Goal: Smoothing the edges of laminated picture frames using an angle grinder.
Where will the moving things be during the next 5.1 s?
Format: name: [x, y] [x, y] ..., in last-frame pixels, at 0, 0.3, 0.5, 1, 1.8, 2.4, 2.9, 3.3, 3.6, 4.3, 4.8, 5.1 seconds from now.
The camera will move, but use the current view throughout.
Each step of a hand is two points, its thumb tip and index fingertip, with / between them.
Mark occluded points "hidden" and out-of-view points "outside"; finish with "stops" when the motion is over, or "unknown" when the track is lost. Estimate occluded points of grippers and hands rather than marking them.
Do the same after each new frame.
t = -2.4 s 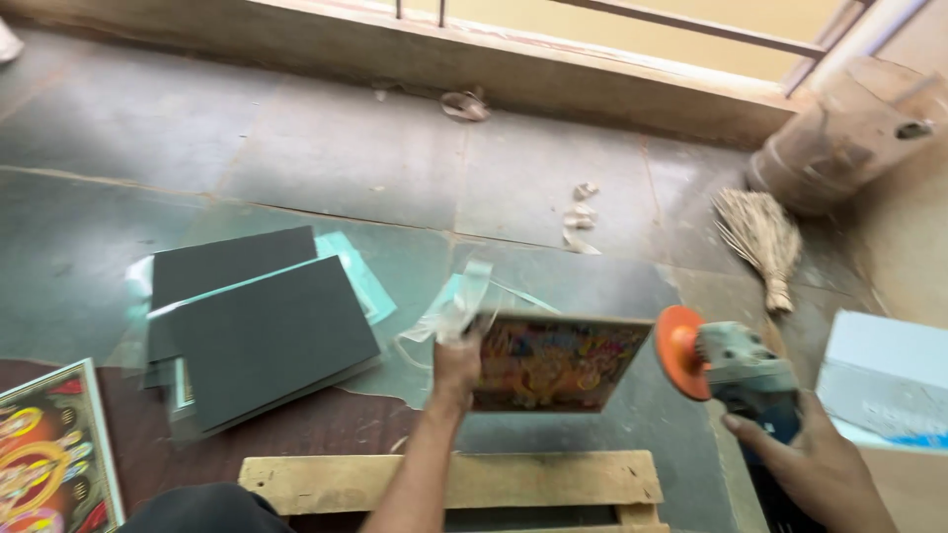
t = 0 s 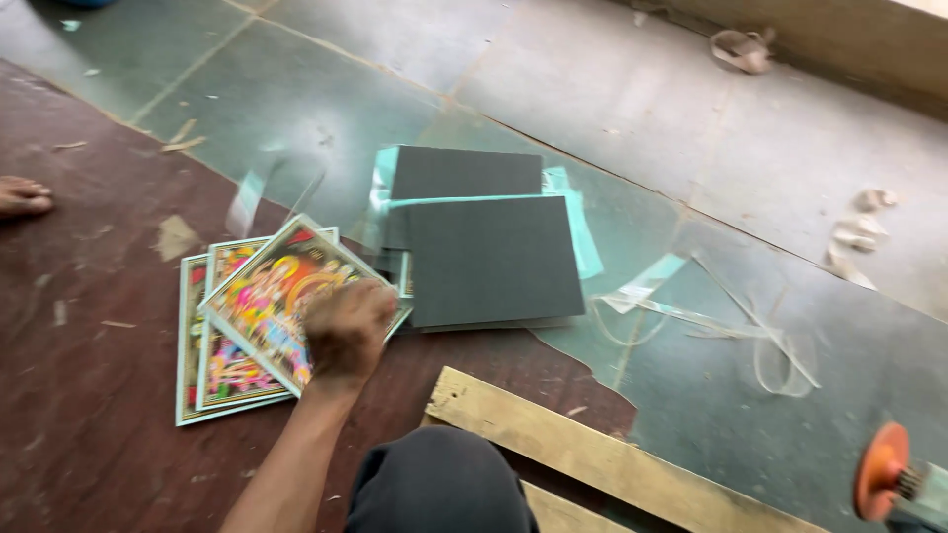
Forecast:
angle grinder with orange disc: hidden hidden hidden outside outside [936, 399] outside outside outside [812, 388] outside outside
laminated deity picture with black back: [493, 262] [493, 262] [488, 258] [500, 265] [737, 412] [743, 427] [748, 427] [720, 414] [794, 381] [744, 447] [757, 445] [747, 441]
left hand: [390, 290]/[379, 289] [463, 304]/[505, 268] [540, 321]/[578, 294] [594, 263]/[605, 257] [718, 342]/[716, 341] [733, 359]/[738, 346] [759, 367]/[751, 357] [912, 427]/[903, 428] [776, 326]/[771, 316] [709, 378]/[711, 377] [711, 358]/[723, 370] [697, 365]/[708, 376]

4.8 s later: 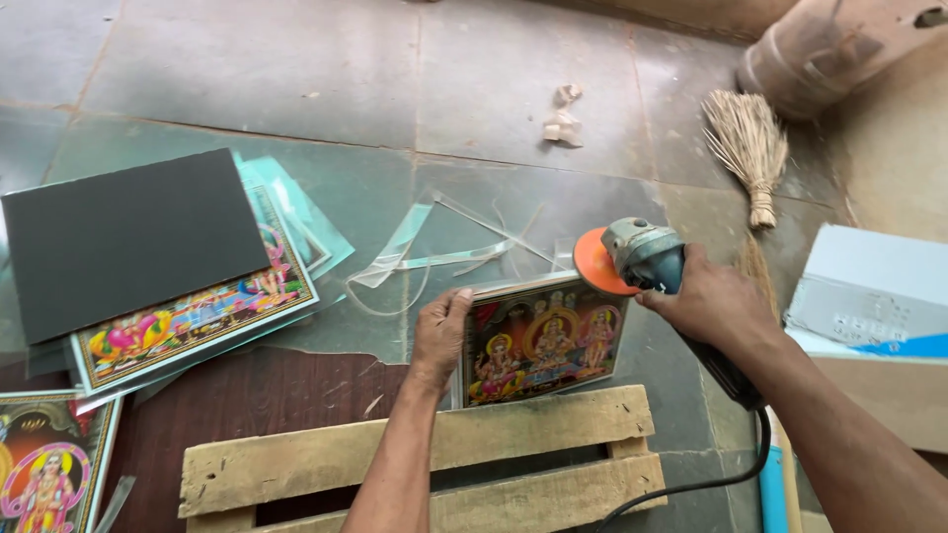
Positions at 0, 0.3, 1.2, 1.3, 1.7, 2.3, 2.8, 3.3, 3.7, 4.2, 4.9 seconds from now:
angle grinder with orange disc: [659, 266] [694, 261] [768, 254] [778, 244] [814, 202] [569, 219] [669, 214] [759, 230] [782, 209] [584, 243] [667, 242]
laminated deity picture with black back: [544, 341] [543, 340] [535, 352] [540, 365] [548, 257] [512, 283] [530, 270] [537, 274] [499, 273] [519, 299] [530, 294]
left hand: [468, 291]/[484, 295] [461, 301]/[476, 306] [608, 325]/[591, 329] [643, 317]/[642, 321] [494, 219]/[502, 203] [480, 237]/[484, 231] [491, 237]/[487, 224] [513, 227]/[506, 224] [591, 208]/[588, 218] [460, 257]/[457, 252] [473, 261]/[468, 257]
right hand: [638, 300]/[690, 264] [673, 291]/[727, 259] [738, 267]/[794, 262] [746, 255]/[794, 241] [775, 213]/[793, 198] [561, 279]/[609, 215] [641, 257]/[708, 202] [723, 252]/[800, 227] [746, 224]/[796, 198] [573, 284]/[620, 234] [644, 276]/[704, 233]

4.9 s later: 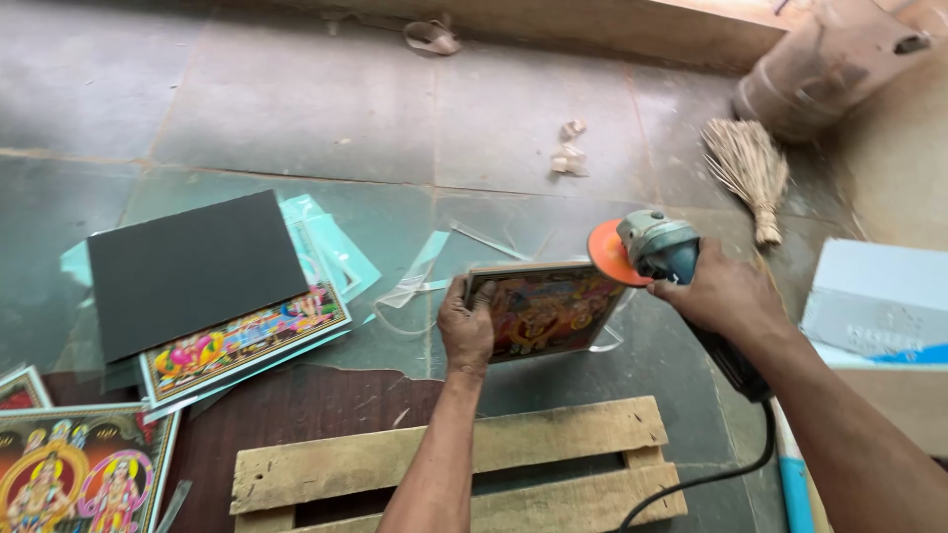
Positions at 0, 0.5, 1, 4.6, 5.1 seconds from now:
angle grinder with orange disc: [670, 259] [717, 266] [656, 260] [829, 160] [630, 221]
laminated deity picture with black back: [545, 311] [569, 310] [561, 311] outside outside
laminated deity picture with black back: [195, 272] [195, 272] [195, 272] [464, 220] [538, 330]
left hand: [492, 282]/[487, 280] [487, 281]/[484, 275] [506, 282]/[502, 283] [449, 147]/[446, 138] [489, 275]/[488, 265]
right hand: [650, 290]/[704, 250] [696, 290]/[736, 264] [640, 290]/[677, 255] [817, 195]/[829, 186] [614, 259]/[663, 206]

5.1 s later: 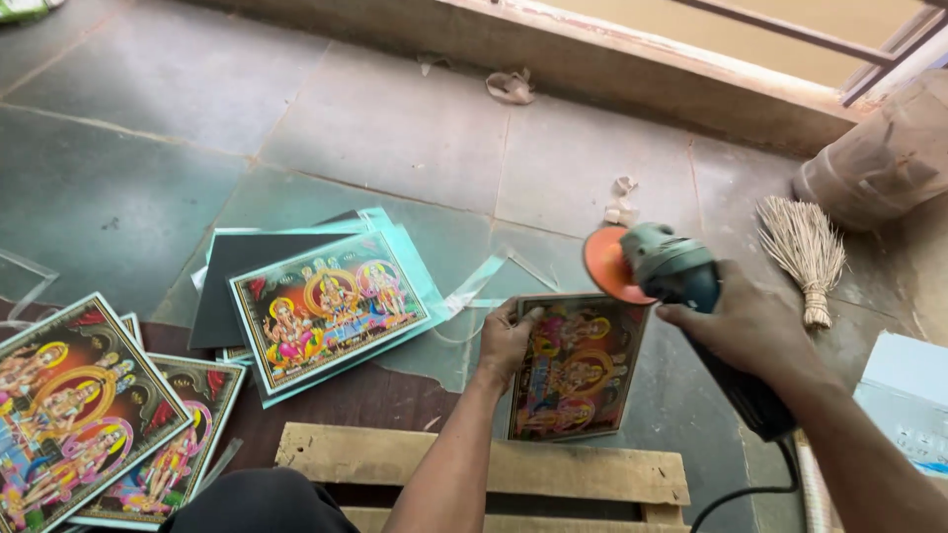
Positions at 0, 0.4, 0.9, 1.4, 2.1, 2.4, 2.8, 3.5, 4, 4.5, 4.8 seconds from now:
angle grinder with orange disc: [681, 281] [608, 295] [727, 310] [801, 338] [810, 289] [662, 317] [596, 325] [759, 334] [840, 338] [853, 279] [685, 299]
laminated deity picture with black back: [578, 367] [574, 380] [587, 371] [603, 384] [605, 317] [592, 386] [578, 399] [601, 383] [623, 397] [599, 330] [579, 356]
left hand: [541, 309]/[541, 300] [551, 313]/[558, 310] [557, 305]/[567, 307] [547, 299]/[543, 307] [576, 280]/[570, 277] [545, 361]/[544, 345] [548, 356]/[551, 346] [553, 357]/[554, 345] [629, 370]/[631, 365] [568, 295]/[567, 288] [557, 307]/[554, 294]
right hand: [662, 313]/[713, 273] [602, 333]/[641, 297] [702, 338]/[762, 307] [769, 350]/[835, 342] [778, 302]/[805, 291] [646, 350]/[692, 310] [594, 364]/[628, 326] [734, 359]/[794, 337] [804, 343]/[866, 346] [807, 294]/[854, 286] [662, 337]/[719, 287]

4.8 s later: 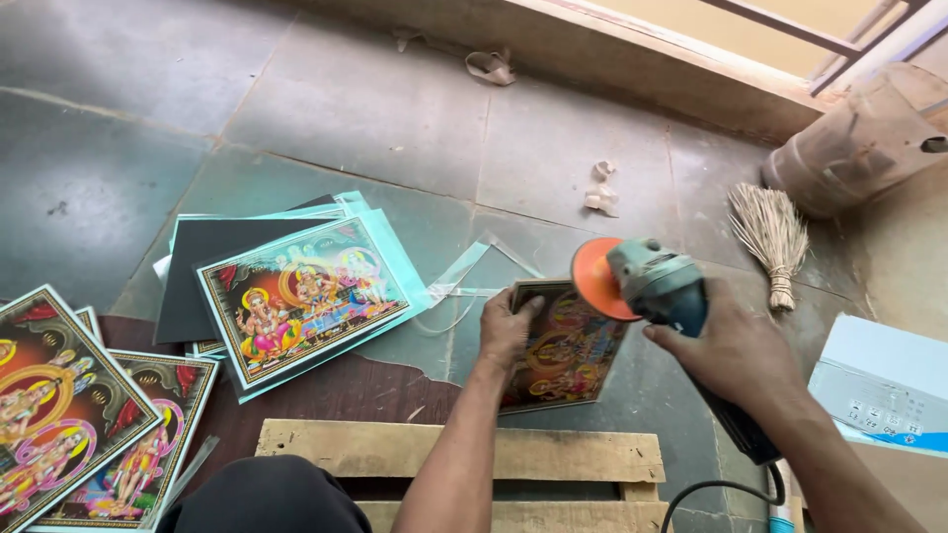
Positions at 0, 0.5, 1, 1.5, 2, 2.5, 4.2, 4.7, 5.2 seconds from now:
angle grinder with orange disc: [670, 293] [651, 285] [766, 325] [792, 321] [680, 294] [629, 294] hidden hidden [795, 332]
laminated deity picture with black back: [563, 348] [577, 351] [599, 353] [565, 361] [574, 343] [568, 351] [26, 406] stops
laminated deity picture with black back: [304, 299] [304, 299] [304, 299] [304, 299] [304, 299] [304, 299] [304, 299] [296, 316] [459, 261]
left hand: [541, 299]/[539, 286] [556, 304]/[553, 292] [572, 311]/[572, 300] [667, 339]/[656, 344] [536, 300]/[530, 299] [532, 304]/[525, 302] outside [272, 388]/[265, 392] [406, 212]/[401, 214]
right hand: [647, 331]/[702, 281] [628, 326]/[683, 284] [743, 349]/[813, 329] [760, 327]/[825, 325] [659, 324]/[707, 286] [610, 329]/[653, 300] unknown

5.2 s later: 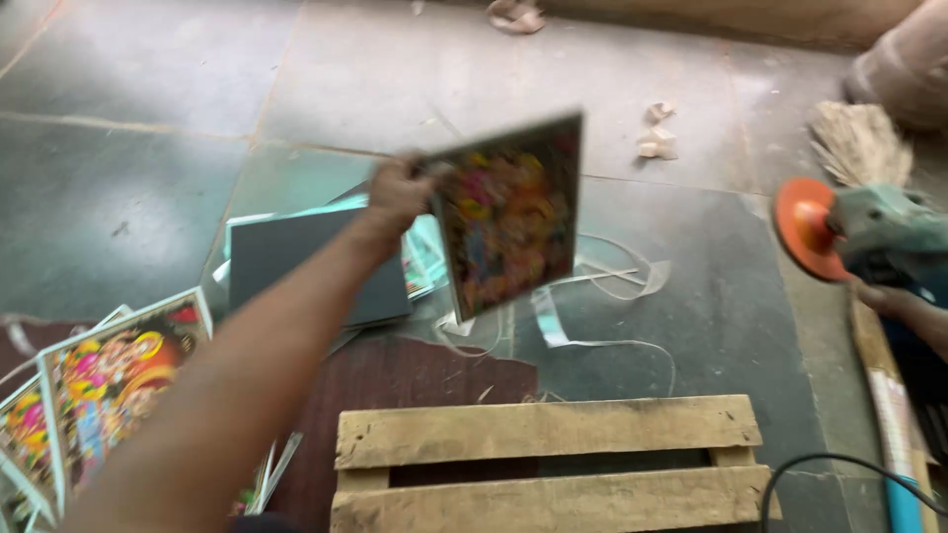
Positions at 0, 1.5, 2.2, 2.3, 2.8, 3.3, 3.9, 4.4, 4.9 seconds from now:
angle grinder with orange disc: [889, 244] [864, 282] [861, 226] [780, 231] [619, 280] [766, 264] [883, 253] [924, 191] [656, 243]
laminated deity picture with black back: [507, 215] [647, 328] [631, 305] [609, 312] [600, 347] [638, 333] [684, 341] [601, 271] [601, 313]
left hand: [448, 171]/[443, 175] [599, 260]/[594, 267] [569, 294]/[567, 277] [549, 302]/[551, 295] [558, 317]/[563, 312] [564, 326]/[565, 320] [650, 328]/[636, 322] [565, 242]/[569, 229] [584, 266]/[584, 253]
right hand: [869, 297]/[905, 263] [836, 311]/[921, 275] [812, 250]/[858, 225] [753, 280]/[801, 244] [624, 329]/[656, 277] [747, 305]/[799, 274] [844, 291]/[931, 253] [853, 237]/[869, 206] [655, 301]/[699, 240]

